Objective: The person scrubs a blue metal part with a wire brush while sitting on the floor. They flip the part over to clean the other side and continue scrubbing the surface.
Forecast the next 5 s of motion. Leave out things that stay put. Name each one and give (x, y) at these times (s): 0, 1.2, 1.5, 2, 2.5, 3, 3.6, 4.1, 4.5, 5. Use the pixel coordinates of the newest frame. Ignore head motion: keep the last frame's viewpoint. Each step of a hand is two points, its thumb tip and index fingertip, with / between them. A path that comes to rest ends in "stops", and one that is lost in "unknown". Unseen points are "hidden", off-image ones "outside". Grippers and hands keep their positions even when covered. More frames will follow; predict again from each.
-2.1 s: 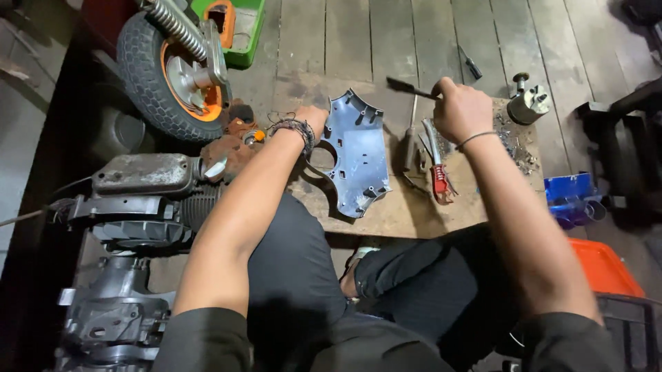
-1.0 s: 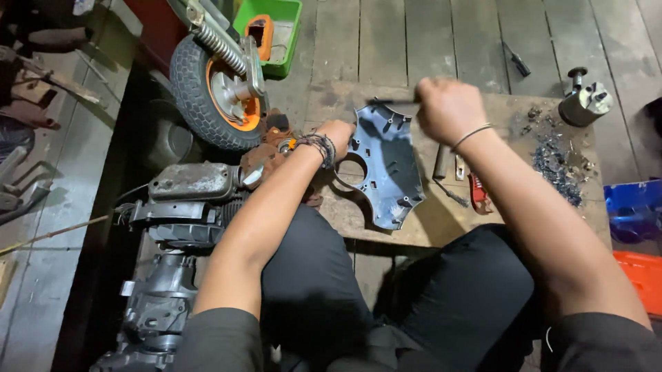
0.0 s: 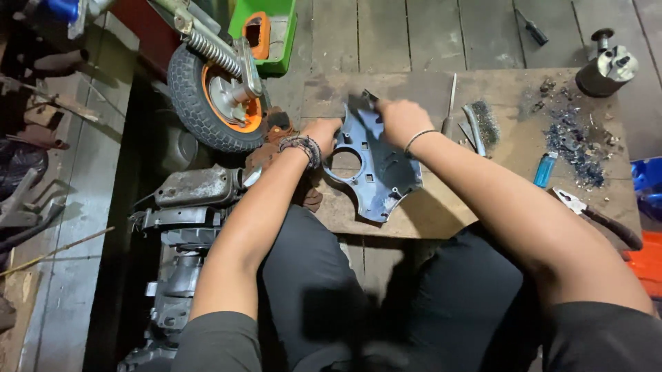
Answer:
blue and white scooter handlebar cover: (372, 160) (376, 156) (379, 154) (373, 135) (375, 132) (376, 134) (382, 134) (386, 135) (382, 136) (361, 114)
black-handled wire brush: (372, 100) (404, 152) (404, 162) (419, 157) (427, 138) (420, 165) (421, 169) (426, 167) (431, 161) (391, 147)
left hand: (335, 139)/(336, 133) (337, 142)/(339, 136) (340, 139)/(343, 133) (331, 121)/(338, 116) (347, 113)/(344, 121) (340, 117)/(342, 124) (345, 114)/(347, 124) (356, 116)/(361, 119) (346, 124)/(353, 122) (334, 108)/(341, 113)
right hand: (385, 128)/(385, 118) (423, 141)/(429, 148) (432, 156)/(441, 156) (448, 166)/(450, 150) (456, 131)/(467, 139) (439, 160)/(450, 163) (435, 165)/(456, 167) (447, 154)/(461, 159) (448, 148)/(467, 159) (421, 153)/(425, 160)

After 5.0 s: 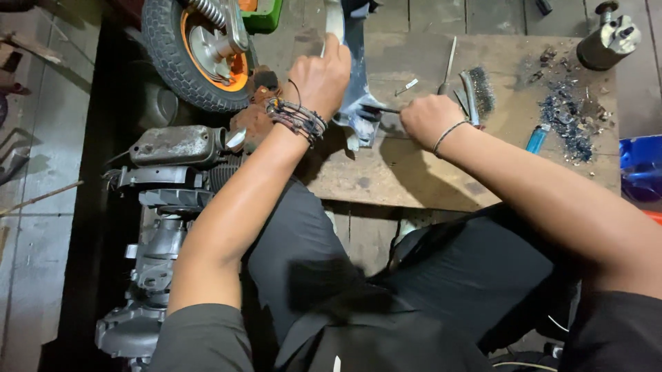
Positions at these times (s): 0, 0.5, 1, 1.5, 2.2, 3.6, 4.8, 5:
blue and white scooter handlebar cover: (355, 68) (373, 81) (370, 81) (360, 82) (364, 82) (348, 87) (357, 67) (355, 68)
black-handled wire brush: (385, 110) (414, 125) (401, 113) (387, 125) (390, 138) (403, 127) (390, 120) (391, 120)
left hand: (326, 60)/(334, 66) (343, 71)/(346, 79) (340, 72)/(345, 78) (321, 73)/(329, 74) (326, 72)/(334, 78) (305, 86)/(306, 70) (321, 57)/(327, 59) (317, 62)/(323, 61)
right hand: (415, 117)/(419, 125) (425, 123)/(449, 126) (423, 108)/(445, 118) (424, 126)/(424, 131) (422, 130)/(425, 137) (433, 122)/(442, 134) (410, 128)/(420, 132) (414, 125)/(424, 134)

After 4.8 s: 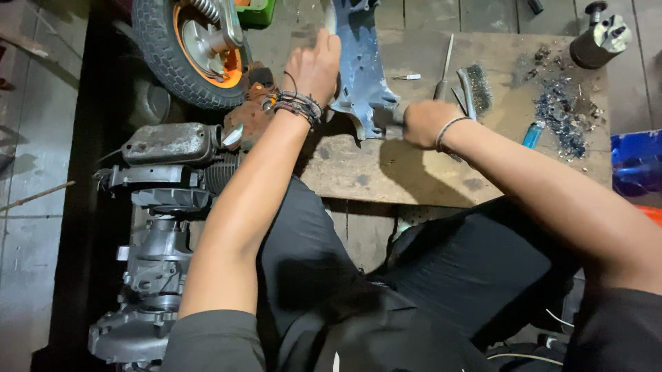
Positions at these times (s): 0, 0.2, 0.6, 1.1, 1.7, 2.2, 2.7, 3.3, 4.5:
blue and white scooter handlebar cover: (359, 64) (356, 65) (344, 71) (338, 82) (335, 84) (333, 92) (344, 82) (334, 35) (353, 34)
black-handled wire brush: (391, 118) (393, 117) (389, 112) (394, 124) (396, 115) (387, 101) (422, 43) (438, 31) outside
left hand: (322, 53)/(328, 56) (318, 58)/(325, 57) (294, 76)/(299, 57) (295, 91)/(291, 78) (298, 97)/(284, 94) (297, 89)/(286, 88) (303, 61)/(295, 70) (298, 32)/(285, 46) (350, 59)/(318, 15)
right hand: (412, 125)/(421, 129) (416, 123)/(424, 131) (412, 120)/(418, 127) (416, 129)/(430, 130) (414, 123)/(416, 127) (408, 111)/(406, 111) (435, 72)/(434, 67) (457, 59)/(448, 57) (472, 28)/(464, 21)

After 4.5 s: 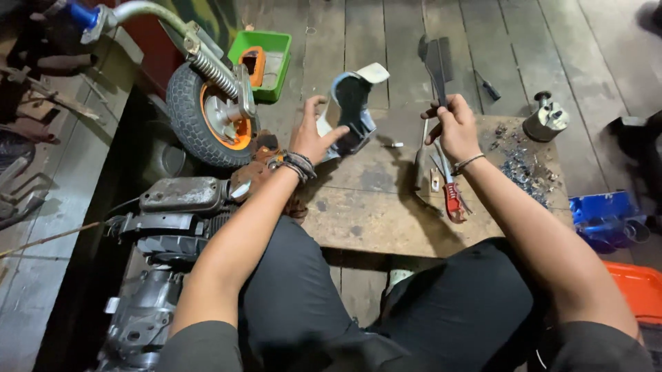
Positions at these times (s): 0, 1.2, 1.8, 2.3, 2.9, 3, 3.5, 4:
blue and white scooter handlebar cover: (350, 112) (364, 155) stops
black-handled wire brush: (440, 79) (393, 135) (421, 130) (407, 141) (404, 112) (401, 118) (405, 125) (393, 137)
left hand: (348, 129)/(323, 98) (340, 185)/(355, 164) (352, 186)/(363, 158) (354, 182)/(359, 160) (355, 164)/(360, 138) (356, 166)/(362, 134) (368, 168)/(358, 144) (356, 159)/(348, 129)
right hand: (441, 110)/(435, 105) (410, 146)/(410, 145) (440, 142)/(442, 145) (424, 154)/(422, 151) (421, 131)/(418, 122) (416, 142)/(414, 138) (427, 131)/(423, 129) (420, 151)/(417, 145)

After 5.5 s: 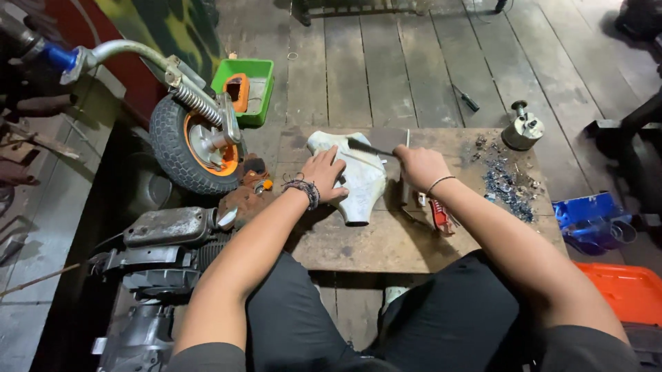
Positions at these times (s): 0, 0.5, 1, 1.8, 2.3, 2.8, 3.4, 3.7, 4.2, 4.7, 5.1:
left hand: (348, 193)/(340, 168) (345, 188)/(340, 159) (347, 189)/(340, 166) (345, 191)/(341, 164) (344, 189)/(340, 166) (344, 191)/(341, 166) (344, 190)/(345, 159) (344, 193)/(343, 165) (344, 192)/(343, 166) (346, 187)/(353, 153) (346, 189)/(353, 155)
right hand: (403, 161)/(399, 157) (402, 172)/(398, 168) (400, 164)/(399, 160) (396, 175)/(395, 171) (398, 174)/(398, 172) (398, 176)/(399, 171) (396, 174)/(397, 170) (397, 170)/(399, 167) stops

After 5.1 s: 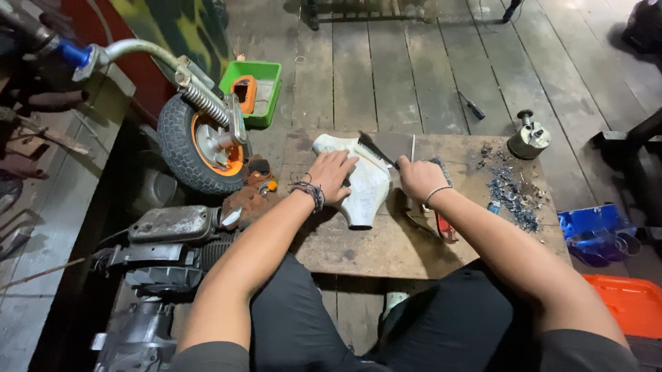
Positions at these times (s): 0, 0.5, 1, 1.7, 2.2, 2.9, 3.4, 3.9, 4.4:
left hand: (349, 191)/(357, 158) (348, 192)/(350, 166) (350, 188)/(357, 158) (348, 193)/(348, 169) (350, 189)/(355, 160) (349, 191)/(350, 168) (348, 191)/(353, 166) (349, 191)/(356, 158) (347, 190)/(353, 164)

